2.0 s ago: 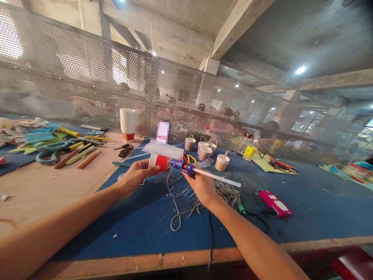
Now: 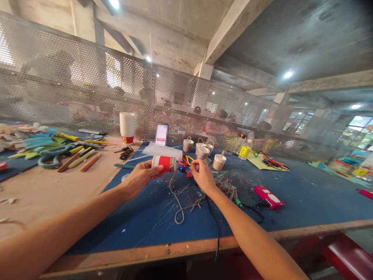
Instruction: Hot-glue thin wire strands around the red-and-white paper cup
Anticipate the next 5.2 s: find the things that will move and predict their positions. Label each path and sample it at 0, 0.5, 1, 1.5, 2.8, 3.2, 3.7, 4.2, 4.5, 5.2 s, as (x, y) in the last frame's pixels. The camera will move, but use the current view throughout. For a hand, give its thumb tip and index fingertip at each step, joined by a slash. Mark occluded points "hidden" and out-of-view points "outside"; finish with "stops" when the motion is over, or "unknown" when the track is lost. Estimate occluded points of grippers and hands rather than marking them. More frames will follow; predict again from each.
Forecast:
red-and-white paper cup: (164, 163) (167, 166) (167, 168) (168, 172) (171, 175) (171, 175) (171, 175) (172, 178) (172, 179) (169, 167)
left hand: (166, 166)/(167, 164) (168, 169)/(170, 167) (169, 170)/(170, 168) (171, 175)/(173, 173) (173, 178)/(175, 176) (173, 179)/(175, 177) (172, 179)/(176, 177) (172, 182)/(176, 179) (173, 184)/(176, 182) (169, 172)/(171, 169)
right hand: (191, 168)/(192, 165) (177, 173)/(179, 169) (182, 168)/(182, 169) (182, 167)/(182, 169) (182, 167)/(183, 169) (182, 167)/(183, 169) (181, 169)/(182, 171) (181, 171)/(182, 173) (180, 174)/(182, 175) (175, 176)/(179, 163)

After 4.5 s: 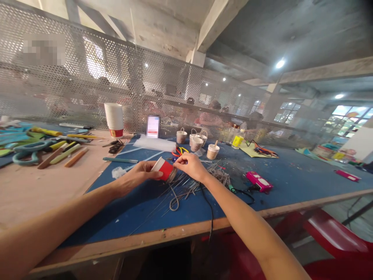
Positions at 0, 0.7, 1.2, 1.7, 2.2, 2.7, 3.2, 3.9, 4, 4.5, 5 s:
red-and-white paper cup: (164, 170) (161, 158) (161, 160) (162, 161) (152, 152) stops
blue hot glue gun: (177, 156) (177, 156) (177, 156) (177, 156) (177, 156) (181, 162) (182, 142) (179, 143) (177, 146) (174, 154) (173, 155)
left hand: (166, 174)/(169, 172) (161, 163)/(164, 160) (158, 158)/(160, 159) (160, 160)/(161, 160) (151, 152)/(153, 151) stops
right hand: (173, 164)/(175, 166) (168, 167)/(171, 153) (169, 170)/(169, 153) (177, 158)/(175, 157) (187, 155)/(186, 156) (185, 165)/(194, 171) (189, 147)/(190, 152) (179, 155)/(178, 154) (177, 156)/(176, 155) (173, 161)/(176, 157) (173, 161)/(177, 157)

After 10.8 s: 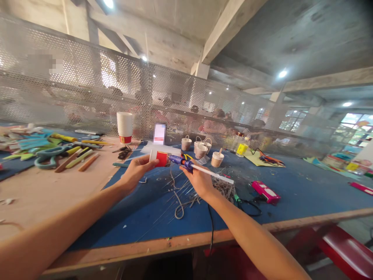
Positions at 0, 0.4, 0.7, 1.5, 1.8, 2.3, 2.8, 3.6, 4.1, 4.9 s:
red-and-white paper cup: (160, 159) (162, 158) (158, 157) (161, 161) (162, 161) (161, 163) (165, 166) stops
blue hot glue gun: (183, 163) (191, 158) (191, 160) (189, 169) (187, 168) (183, 165) stops
left hand: (161, 162)/(164, 159) (162, 162)/(165, 159) (158, 158)/(160, 157) (161, 160)/(162, 160) (161, 160)/(163, 159) (162, 161)/(164, 160) (166, 165)/(169, 165) stops
right hand: (181, 168)/(186, 166) (184, 162)/(186, 162) (188, 163)/(189, 167) (189, 170)/(196, 174) (176, 167)/(179, 163) (174, 162)/(175, 164) stops

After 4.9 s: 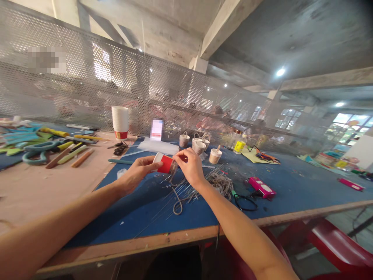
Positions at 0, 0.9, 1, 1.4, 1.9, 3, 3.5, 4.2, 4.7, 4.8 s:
red-and-white paper cup: (165, 164) (165, 165) (165, 165) (165, 166) (165, 167) (163, 161) (160, 159) (154, 154) stops
blue hot glue gun: (181, 161) (181, 161) (181, 161) (181, 161) (181, 161) (181, 161) (181, 161) (187, 167) (190, 160) (193, 154)
left hand: (165, 163)/(169, 161) (165, 164)/(169, 163) (165, 163)/(170, 163) (165, 164)/(170, 164) (165, 165)/(170, 164) (160, 159)/(165, 159) (159, 158)/(161, 157) (154, 153)/(155, 154) stops
right hand: (174, 156)/(175, 159) (174, 157)/(175, 161) (174, 157)/(175, 161) (174, 158)/(176, 161) (174, 158)/(176, 162) (171, 163)/(173, 154) (172, 162)/(173, 159) (189, 165)/(195, 170) (191, 163)/(197, 170) (193, 156)/(195, 164)

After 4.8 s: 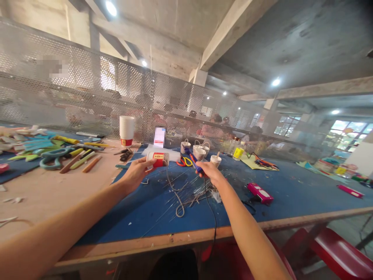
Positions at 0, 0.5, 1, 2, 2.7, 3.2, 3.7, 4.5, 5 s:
blue hot glue gun: (194, 160) (195, 152) (188, 160) (182, 167) stops
right hand: (194, 162)/(196, 170) (191, 158)/(191, 159) (181, 166)/(181, 168) (177, 172)/(180, 170) (177, 172)/(182, 170) (177, 173)/(183, 171) (178, 172)/(184, 171) stops

